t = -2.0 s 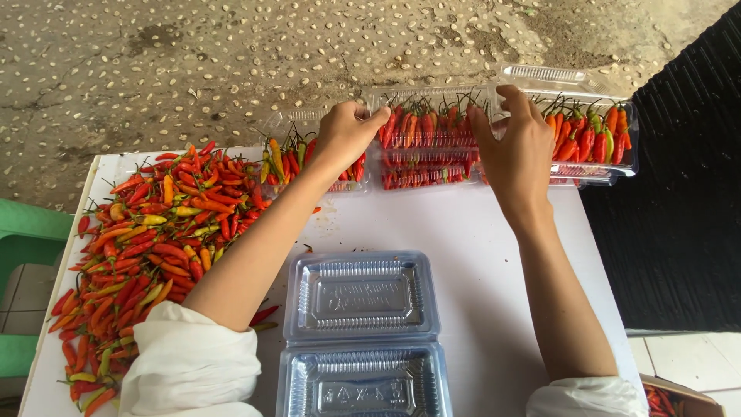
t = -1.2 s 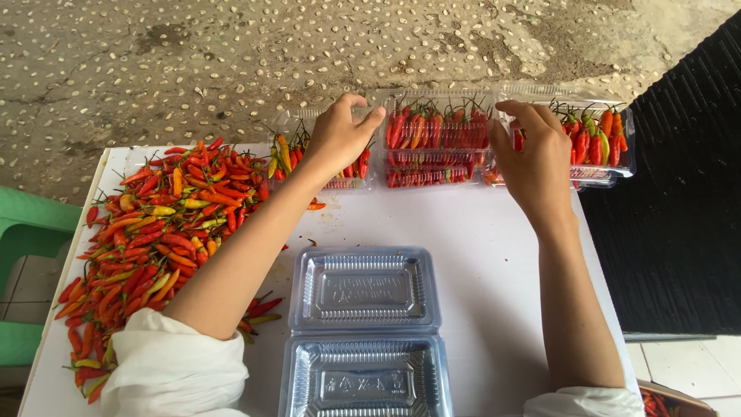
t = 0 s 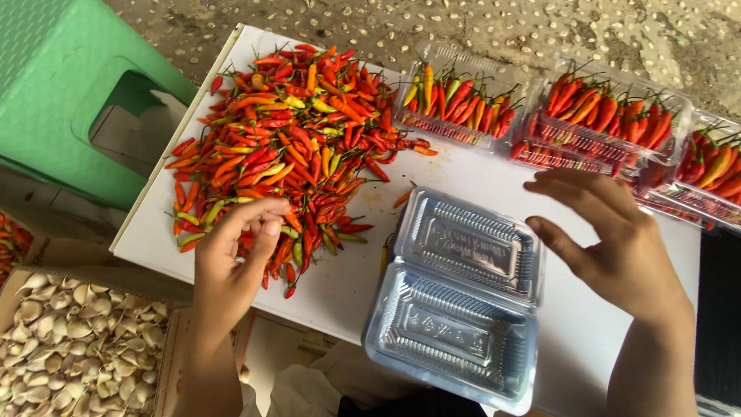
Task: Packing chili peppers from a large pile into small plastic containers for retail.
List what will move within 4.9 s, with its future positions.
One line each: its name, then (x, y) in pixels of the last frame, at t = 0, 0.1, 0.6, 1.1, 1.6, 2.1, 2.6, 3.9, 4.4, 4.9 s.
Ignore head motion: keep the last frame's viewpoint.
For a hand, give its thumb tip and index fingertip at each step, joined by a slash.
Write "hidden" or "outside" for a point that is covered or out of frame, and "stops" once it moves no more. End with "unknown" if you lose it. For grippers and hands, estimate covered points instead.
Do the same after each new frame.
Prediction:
slender yellow-orange chili: hidden hidden hidden hidden hidden hidden (430, 304) (414, 311) (411, 311) (401, 315)
plump orange chili: hidden hidden hidden hidden (259, 217) (244, 245) (369, 319) (404, 310) (403, 308) (414, 311)
left hand: (276, 227)/(285, 203) (269, 245)/(277, 227) (281, 230)/(269, 211) (292, 205)/(274, 210) (242, 212)/(239, 207) (220, 237)/(219, 228) (372, 291)/(375, 293) (418, 275)/(417, 263) (422, 275)/(422, 260) (420, 283)/(420, 263)
right hand: (533, 229)/(530, 188) (510, 246)/(503, 205) (363, 250)/(343, 242) (326, 228)/(324, 232) (300, 229)/(310, 226) (299, 214)/(303, 210) (479, 289)/(462, 267) (436, 283)/(437, 271) (440, 288)/(441, 276) (424, 275)/(431, 265)

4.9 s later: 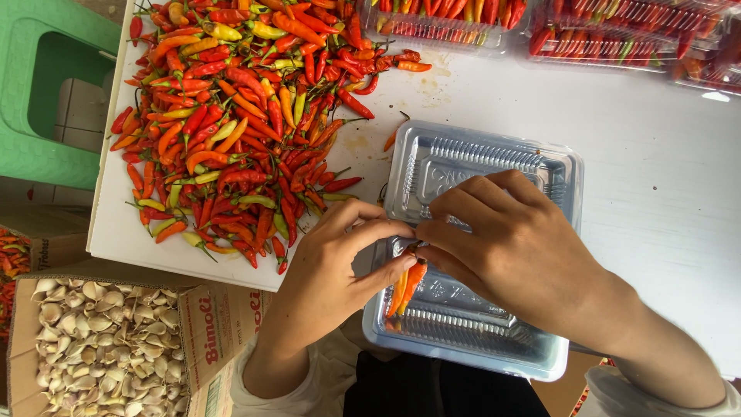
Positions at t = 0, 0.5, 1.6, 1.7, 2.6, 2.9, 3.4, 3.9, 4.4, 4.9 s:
curved orange-red chili: hidden hidden hidden hidden hidden hidden (316, 199) (409, 248) (414, 251) (412, 257)
small thin red chili: hidden hidden hidden hidden hidden hidden (384, 209) (465, 309) (482, 292) (480, 288)
left hand: (411, 258)/(410, 232) (420, 251)/(413, 236) (235, 187)/(229, 163) (232, 178)/(225, 149) (232, 169)/(228, 162) (218, 164)/(223, 155) (363, 188)/(371, 173) (425, 221)/(430, 211) (434, 234)/(435, 225) (436, 233)/(436, 227)
right hand: (416, 247)/(424, 232) (437, 258)/(423, 247) (424, 279)/(408, 253) (398, 276)/(387, 252) (255, 145)/(251, 140) (262, 150)/(269, 149) (444, 202)/(424, 186) (512, 294)/(496, 274) (476, 278)/(466, 260) (479, 287)/(468, 276)

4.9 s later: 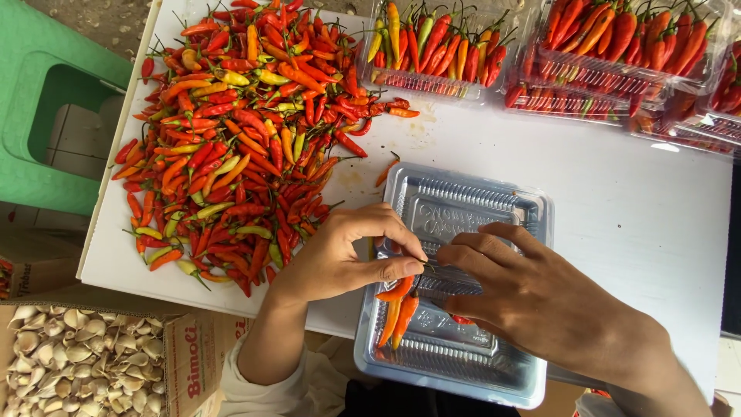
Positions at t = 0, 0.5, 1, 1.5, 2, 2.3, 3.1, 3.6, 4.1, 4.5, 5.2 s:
curved orange-red chili: (398, 290) (395, 285) (394, 291) (401, 287) (404, 287) (404, 286) (393, 288) (393, 280) (396, 278) (396, 269) (398, 272)
small thin red chili: (461, 319) (463, 321) hidden hidden hidden hidden hidden (412, 273) (447, 274) (442, 287) hidden
left hand: (420, 268)/(420, 262) (417, 266)/(417, 261) (411, 274)/(416, 265) (412, 266)/(416, 259) (412, 265)/(415, 260) (412, 265)/(415, 260) (406, 259)/(407, 256) (403, 249)/(403, 244) (408, 250)/(407, 248) (405, 240)/(404, 237) (408, 244)/(406, 241)
right hand: (460, 318)/(450, 308) (441, 330)/(450, 305) (435, 314)/(439, 289) (440, 304)/(470, 301) (440, 302)/(451, 301) (447, 306)/(456, 306) (416, 293)/(416, 277) (418, 297)/(425, 287) (443, 303)/(449, 301) (443, 313)/(448, 302) (432, 338)/(420, 318)

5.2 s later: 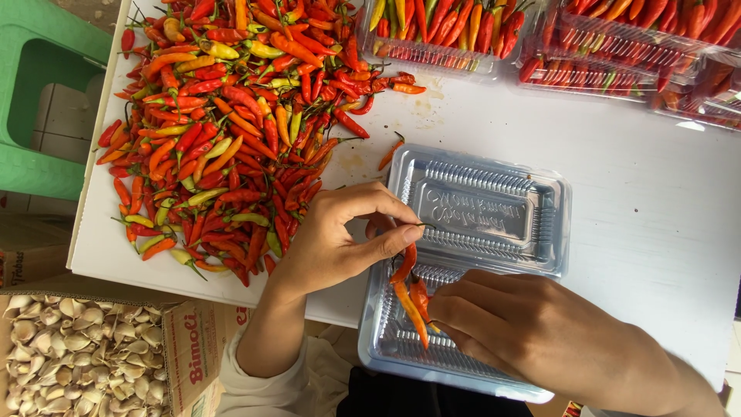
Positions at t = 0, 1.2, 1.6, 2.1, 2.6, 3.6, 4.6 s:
curved orange-red chili: (406, 263) (405, 266) (405, 269) (415, 270) (423, 276) (442, 287) (442, 287)
small thin red chili: hidden (416, 323) (408, 305) (444, 310) (451, 291) (449, 290) (440, 281)
left hand: (417, 233)/(415, 230) (417, 233)/(414, 230) (416, 239)/(413, 234) (423, 249)/(419, 242) (425, 303)/(438, 290) (392, 258)/(407, 260) (390, 257)/(400, 256)
right hand: (444, 335)/(431, 313) (438, 329)/(423, 315) (436, 319)/(424, 297) (452, 308)/(437, 294) (428, 303)/(431, 281) (438, 301)/(416, 299) (433, 271)/(410, 277)

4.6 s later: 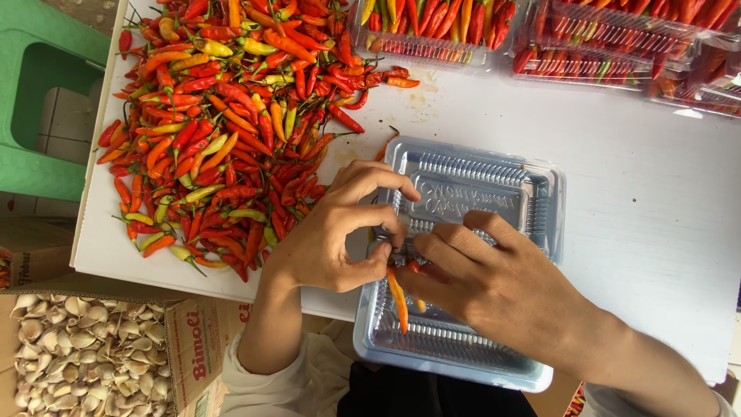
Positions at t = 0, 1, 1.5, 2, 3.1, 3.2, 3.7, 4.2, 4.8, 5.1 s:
slender yellow-orange chili: (398, 300) (392, 294) (396, 291) (400, 285) (392, 296) stops
plump orange chili: (418, 295) (418, 295) (418, 295) (418, 295) (400, 309) (400, 310) (409, 300) stops
curved orange-red chili: (431, 276) (431, 276) hidden hidden hidden hidden (457, 284) (446, 284) (452, 314) (424, 311)
small thin red chili: (433, 272) hidden hidden hidden hidden hidden (461, 299) (461, 299) (394, 301) (368, 313)
left hand: (383, 249)/(393, 248) (375, 257)/(402, 262) (391, 255)/(403, 263) (400, 246)/(414, 241) (402, 253)/(415, 245) (403, 256)/(414, 245) (405, 242)/(414, 237) (438, 267)/(444, 254) (411, 272)/(407, 273) (402, 283)/(400, 278)
right hand: (426, 262)/(403, 269) (428, 276)/(407, 276) (434, 277)/(410, 272) (433, 283)/(415, 272) (411, 287)/(404, 285) (409, 287)/(404, 284) (484, 290)/(482, 273) (490, 283)/(495, 303) (485, 311)/(485, 298) (450, 287)/(446, 284)

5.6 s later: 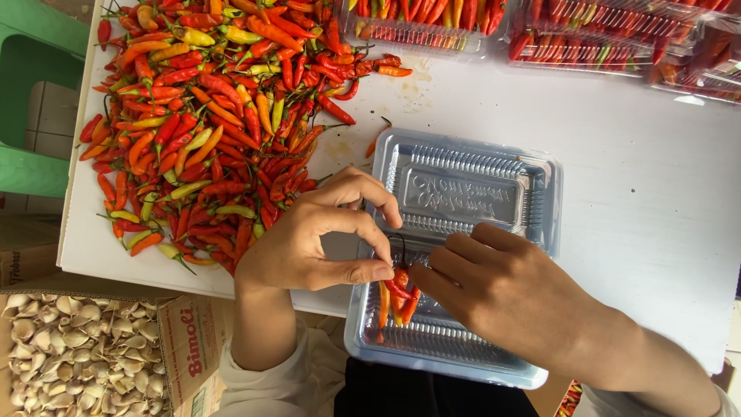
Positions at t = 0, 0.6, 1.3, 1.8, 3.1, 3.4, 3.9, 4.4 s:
curved orange-red chili: (410, 306) (410, 308) (389, 309) (387, 314) stops
small thin red chili: (397, 290) (380, 300) (378, 306) (377, 308) (373, 313) stops
long bright red chili: hidden hidden hidden hidden hidden hidden (280, 162) (456, 299)
red chili with green stem: hidden hidden hidden hidden hidden hidden (196, 115) (420, 302)
left hand: (389, 272)/(387, 264) (393, 274)/(395, 269) (396, 278)/(392, 267) (393, 293)/(388, 274) (167, 155)/(144, 136) (175, 152)/(156, 136) (188, 132)/(176, 125) (419, 304)/(418, 294)
right hand: (429, 269)/(426, 276) (430, 272)/(435, 281) (407, 272)/(412, 273) (418, 290)/(399, 281) (212, 131)/(203, 117) (220, 110)/(218, 102) (326, 138)/(317, 135) (502, 288)/(482, 267)

